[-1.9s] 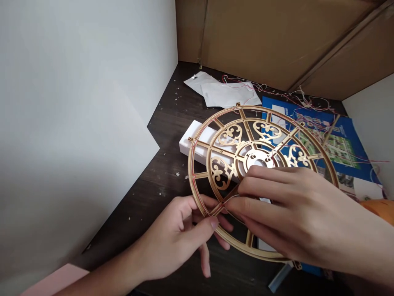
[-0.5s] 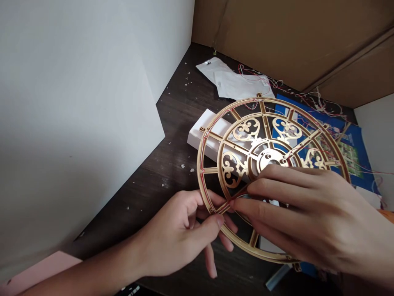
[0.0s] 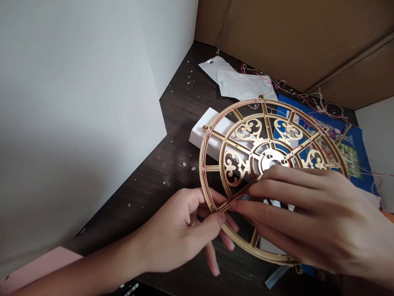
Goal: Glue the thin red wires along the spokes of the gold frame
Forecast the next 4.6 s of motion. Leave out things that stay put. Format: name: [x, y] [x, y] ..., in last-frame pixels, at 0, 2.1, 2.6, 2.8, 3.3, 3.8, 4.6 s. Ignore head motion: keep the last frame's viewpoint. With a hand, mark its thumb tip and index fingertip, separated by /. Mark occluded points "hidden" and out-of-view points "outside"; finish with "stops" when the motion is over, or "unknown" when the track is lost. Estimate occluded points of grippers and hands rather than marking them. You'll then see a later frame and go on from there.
gold ornate wheel frame with red wires: [274, 170] [278, 171] [296, 200] [305, 194] [291, 185] [285, 182] [280, 184]
left hand: [230, 213]/[232, 215] [229, 214]/[232, 228] [239, 233]/[234, 233] [244, 239]/[234, 231] [235, 227]/[228, 228] [230, 222]/[231, 226] [229, 225]/[233, 228]

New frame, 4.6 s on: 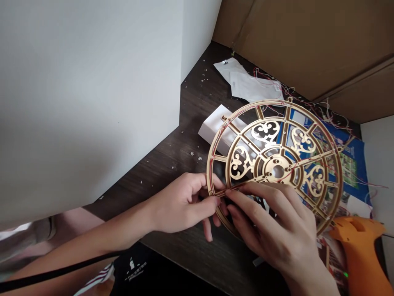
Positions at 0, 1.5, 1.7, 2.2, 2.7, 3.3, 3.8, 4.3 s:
gold ornate wheel frame with red wires: [276, 172] [271, 173] [270, 173] [269, 173] [272, 172] [277, 175] [289, 186] [274, 185]
left hand: [229, 202]/[232, 206] [223, 204]/[232, 208] [224, 205]/[233, 210] [222, 203]/[229, 207] [224, 194]/[229, 205] [225, 204]/[233, 206] [230, 192]/[223, 186] [226, 179]/[219, 174]
right hand: [232, 201]/[229, 192] [229, 207]/[229, 210] [230, 207]/[229, 211] [229, 208]/[230, 213] [232, 210]/[232, 215] [226, 214]/[217, 210] [358, 204]/[359, 202] [342, 177]/[330, 166]

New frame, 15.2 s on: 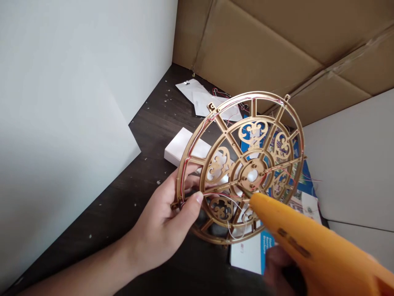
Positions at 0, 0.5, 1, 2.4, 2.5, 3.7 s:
gold ornate wheel frame with red wires: [247, 173] [251, 178] [249, 177] [240, 174] [239, 173] [238, 170]
orange hot glue gun: hidden hidden [364, 288] [358, 250] stops
left hand: [208, 189]/[216, 167] [200, 182]/[198, 156] [193, 185]/[191, 148] [200, 189]/[193, 165] stops

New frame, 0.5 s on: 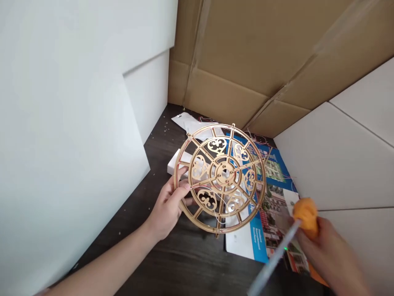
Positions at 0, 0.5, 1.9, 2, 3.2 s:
gold ornate wheel frame with red wires: [223, 174] [221, 173] [212, 171] stops
orange hot glue gun: hidden [307, 239] [258, 193] stops

